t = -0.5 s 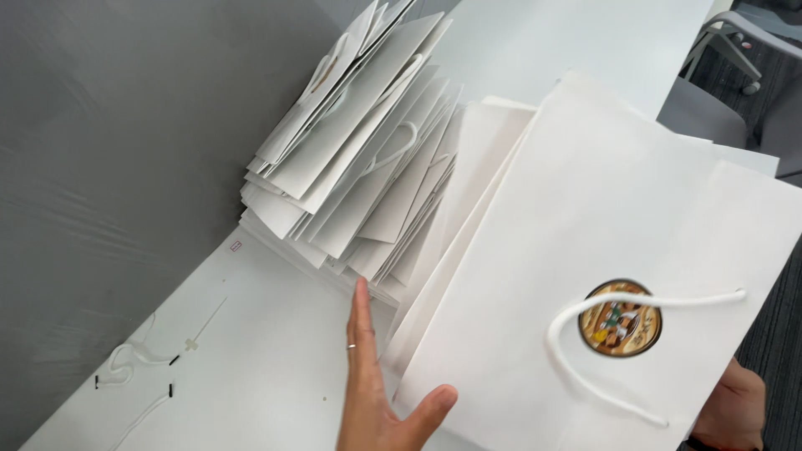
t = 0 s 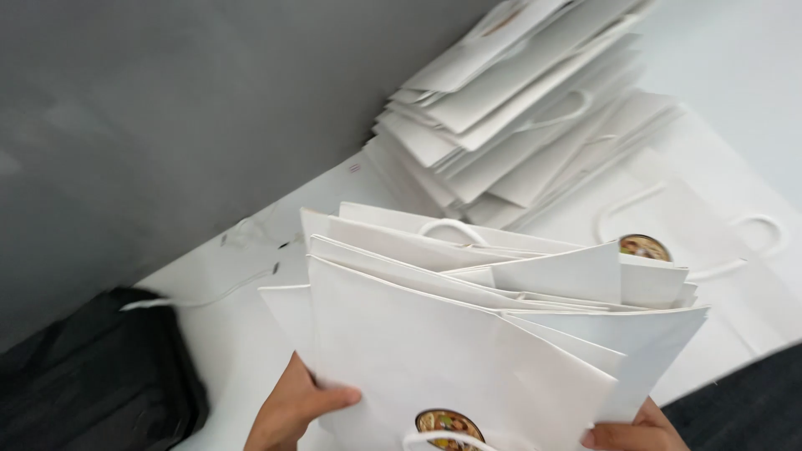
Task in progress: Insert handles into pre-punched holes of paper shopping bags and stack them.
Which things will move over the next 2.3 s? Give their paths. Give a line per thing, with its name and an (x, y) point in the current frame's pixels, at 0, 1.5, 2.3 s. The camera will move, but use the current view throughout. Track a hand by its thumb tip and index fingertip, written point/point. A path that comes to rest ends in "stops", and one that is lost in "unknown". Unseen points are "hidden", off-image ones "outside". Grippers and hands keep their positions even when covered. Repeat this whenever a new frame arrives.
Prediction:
bundle of white paper shopping bags: (482, 345) (378, 341) (386, 348)
left hand: (351, 395)/(334, 326) (294, 359)/(237, 345) (320, 378)/(244, 349)
right hand: outside/(603, 410) (449, 382)/(483, 289) (450, 362)/(452, 326)

